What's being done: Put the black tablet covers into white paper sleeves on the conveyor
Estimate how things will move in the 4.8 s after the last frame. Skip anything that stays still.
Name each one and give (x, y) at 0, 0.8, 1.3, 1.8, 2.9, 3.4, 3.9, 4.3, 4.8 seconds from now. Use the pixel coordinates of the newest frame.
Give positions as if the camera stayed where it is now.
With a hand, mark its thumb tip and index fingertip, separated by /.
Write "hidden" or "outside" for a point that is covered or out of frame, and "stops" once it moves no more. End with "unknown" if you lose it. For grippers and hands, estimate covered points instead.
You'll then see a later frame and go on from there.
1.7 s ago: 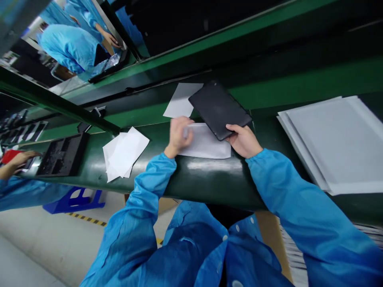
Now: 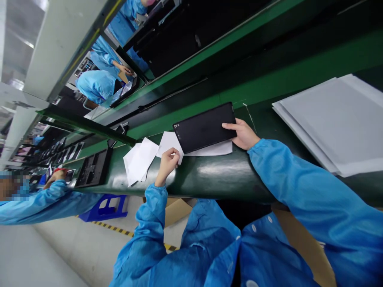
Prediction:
black tablet cover: (205, 128) (210, 125) (214, 129) (221, 125) hidden hidden hidden hidden hidden
white paper sleeve: (169, 145) (169, 145) (187, 132) (196, 135) (203, 132) (207, 139) (209, 139) (221, 135) (362, 137)
filled white paper sleeve: (209, 149) (209, 149) (209, 149) (209, 149) (209, 149) (209, 149) (209, 153) (220, 150) hidden
left hand: (178, 156)/(178, 157) (184, 142)/(183, 145) (201, 141)/(200, 143) (215, 135)/(213, 137) (179, 144)/(176, 141) (183, 147)/(180, 146) (186, 148)/(180, 141) (202, 137)/(190, 127) (338, 94)/(320, 74)
right hand: (218, 127)/(219, 121) (220, 125)/(220, 118) (213, 134)/(214, 123) (217, 118)/(219, 126) (220, 132)/(224, 118) (226, 125)/(224, 122) unknown

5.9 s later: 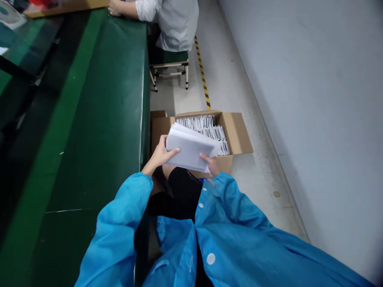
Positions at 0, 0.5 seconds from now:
white paper sleeve: (190, 149) (203, 164)
stack of filled white sleeves: (191, 147) (207, 158)
left hand: (179, 149)/(170, 138) (185, 166)/(181, 148)
right hand: (199, 154)/(201, 151) (203, 176)/(210, 168)

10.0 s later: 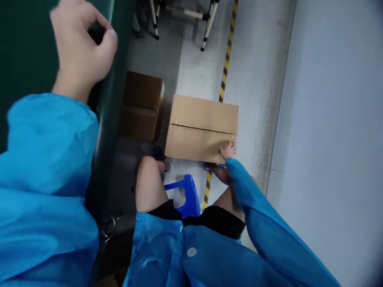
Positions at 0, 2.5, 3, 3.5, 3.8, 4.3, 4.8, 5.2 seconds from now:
large cardboard box: (202, 130) hidden (190, 125) stops

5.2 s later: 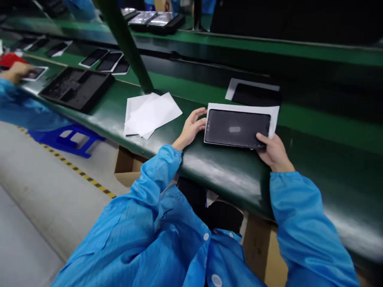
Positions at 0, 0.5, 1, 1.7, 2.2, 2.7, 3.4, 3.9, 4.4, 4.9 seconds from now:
black tablet cover: (237, 129) (236, 126) (232, 136) (240, 141) (248, 153) (235, 118) (239, 115) (266, 115) (273, 120) (277, 120)
white paper sleeve: (245, 110) (250, 106) (221, 108) (220, 112) (232, 137) (221, 131) (221, 129) (208, 127) (216, 119) (213, 105)
left hand: (207, 118)/(206, 110) (206, 116)/(205, 118) (196, 109)/(195, 112) (216, 129)/(207, 113) (231, 147)/(225, 136) (223, 127)/(212, 119) (212, 121)/(206, 120) (202, 144)/(184, 145) (224, 120)/(214, 127) (221, 112)/(218, 115)
right hand: (253, 135)/(257, 129) (252, 130)/(253, 129) (253, 131)/(253, 129) (258, 131)/(259, 125) (256, 127)/(258, 127) (243, 134)/(240, 128) (243, 133)/(245, 126) (265, 132)/(270, 126) (273, 131)/(277, 123) (272, 130)/(279, 121)

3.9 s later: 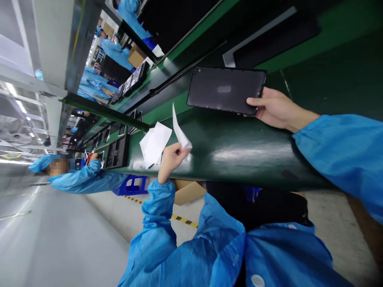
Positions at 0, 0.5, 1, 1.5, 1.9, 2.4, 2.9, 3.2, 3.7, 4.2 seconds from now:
black tablet cover: (226, 90) (236, 89) (241, 86) (231, 99) (230, 100) (229, 105) (235, 108) hidden hidden hidden
white paper sleeve: (181, 136) (193, 120) (188, 110) (185, 110) (185, 111) (194, 97) (212, 102) (254, 90) outside hidden
black tablet cover: (275, 41) (275, 41) (275, 41) (275, 41) (275, 41) (275, 41) (275, 41) (275, 41) (275, 41) outside
white paper sleeve: (230, 58) (230, 58) (230, 58) (230, 58) (230, 58) (230, 58) (230, 58) (230, 58) (230, 58) outside
left hand: (190, 149)/(179, 157) (205, 115)/(200, 126) (202, 108)/(199, 113) (199, 106)/(196, 116) (201, 105)/(197, 117) (213, 105)/(205, 118) (233, 111)/(221, 123) (266, 106)/(243, 121) (259, 66)/(262, 54) (321, 23)/(294, 36)
right hand: (242, 101)/(242, 93) (247, 96)/(250, 84) (246, 96)/(251, 81) (239, 105)/(243, 92) (239, 107)/(239, 95) (231, 119)/(233, 105) (230, 123)/(234, 123) (235, 128)/(238, 124) unknown

